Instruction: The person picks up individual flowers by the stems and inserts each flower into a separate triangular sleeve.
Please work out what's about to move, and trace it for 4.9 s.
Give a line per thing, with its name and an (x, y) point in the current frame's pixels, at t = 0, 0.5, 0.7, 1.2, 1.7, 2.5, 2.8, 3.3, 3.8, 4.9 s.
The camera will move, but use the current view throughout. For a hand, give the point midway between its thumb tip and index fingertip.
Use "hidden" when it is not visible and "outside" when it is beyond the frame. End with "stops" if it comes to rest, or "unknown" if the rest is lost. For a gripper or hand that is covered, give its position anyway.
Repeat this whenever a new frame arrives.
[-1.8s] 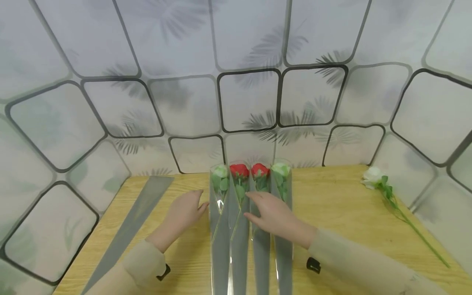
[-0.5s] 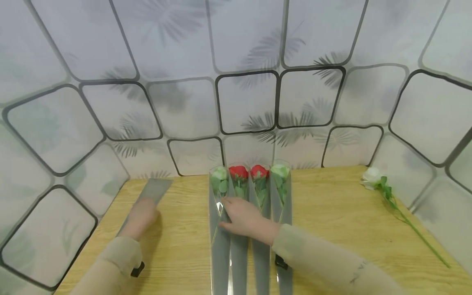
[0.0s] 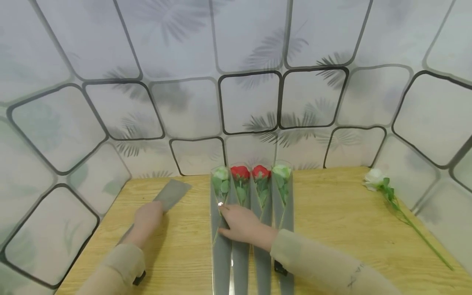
gray triangular flower sleeve: (146, 218) (158, 216) (167, 213) (188, 211) (202, 217) (218, 215) (216, 219) (217, 222) (213, 229) (215, 225)
left hand: (158, 214) (172, 208) (180, 207) (199, 209) (218, 210) (232, 217) (245, 217) (273, 210) (271, 214) (263, 208)
right hand: (219, 218) (220, 218) (220, 215) (236, 194) (257, 189) (272, 207) (272, 212) (268, 213) (269, 216) (280, 224)

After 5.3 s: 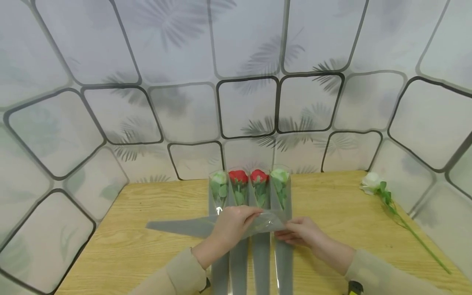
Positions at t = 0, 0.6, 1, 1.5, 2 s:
gray triangular flower sleeve: (215, 226) (213, 236) stops
right hand: (281, 228) (295, 221) (319, 210) (363, 195) (388, 196)

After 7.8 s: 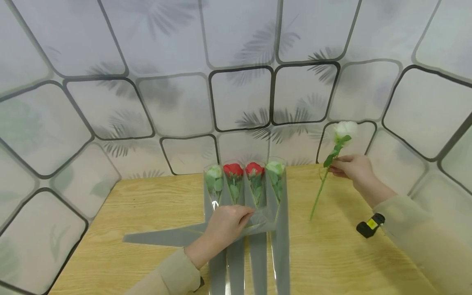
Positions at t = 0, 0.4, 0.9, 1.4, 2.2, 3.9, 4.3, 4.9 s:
white rose with green stem: (328, 168) (317, 163) (306, 167) (291, 177) (278, 191) hidden (261, 202) (262, 203)
left hand: (254, 213) (254, 212) (255, 208) (255, 204) (254, 199) (259, 198) (258, 196) (252, 191)
right hand: (332, 160) (327, 155) (311, 160) (298, 168) (284, 181) unknown

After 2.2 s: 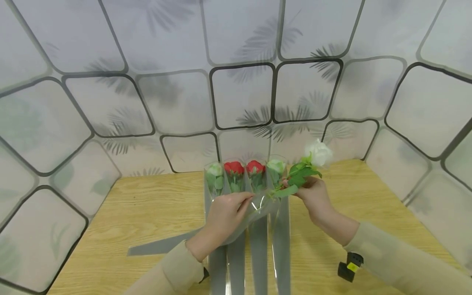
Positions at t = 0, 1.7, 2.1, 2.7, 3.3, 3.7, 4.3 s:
gray triangular flower sleeve: (205, 233) (208, 228) (207, 232) (203, 227) (202, 219) (204, 214) (209, 222)
white rose with green stem: (279, 190) hidden (262, 201) (263, 202) (260, 202) (254, 206) (239, 212)
left hand: (254, 198) (260, 197) (259, 195) (253, 190) (252, 188) (254, 190) (260, 195)

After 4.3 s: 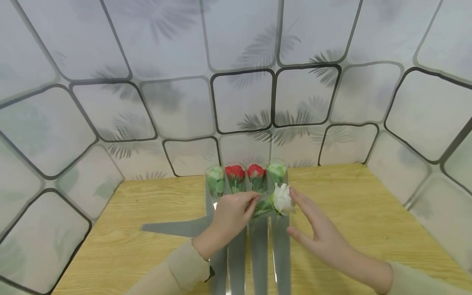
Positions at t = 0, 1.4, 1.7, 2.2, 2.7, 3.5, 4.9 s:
gray triangular flower sleeve: (209, 225) (213, 220) (212, 219) (216, 217) (218, 218) (223, 220) (242, 236)
white rose with green stem: (238, 215) (228, 217) (227, 217) (231, 215) (233, 215) (236, 216) (253, 214)
left hand: (260, 198) (264, 198) (263, 197) (269, 195) (271, 198) (244, 206) (248, 209)
right hand: (287, 209) (268, 214) (273, 210) (280, 203) (273, 209) (278, 213) (272, 214)

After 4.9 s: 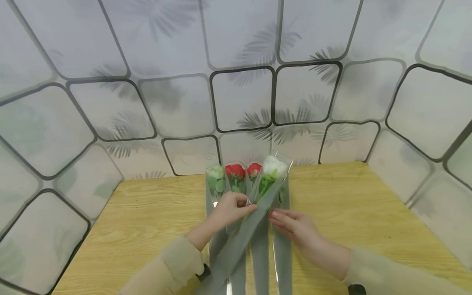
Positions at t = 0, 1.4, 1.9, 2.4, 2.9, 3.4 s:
gray triangular flower sleeve: (243, 236) (275, 233) (291, 235) (297, 234) (302, 231) (303, 229)
white rose with green stem: (254, 213) (280, 210) (292, 212) (297, 215) (300, 210) (301, 210)
left hand: (248, 208) (271, 207) (281, 218) (287, 227) (292, 231) (296, 240)
right hand: (273, 213) (287, 210) (300, 207) (304, 207) (308, 199) (310, 201)

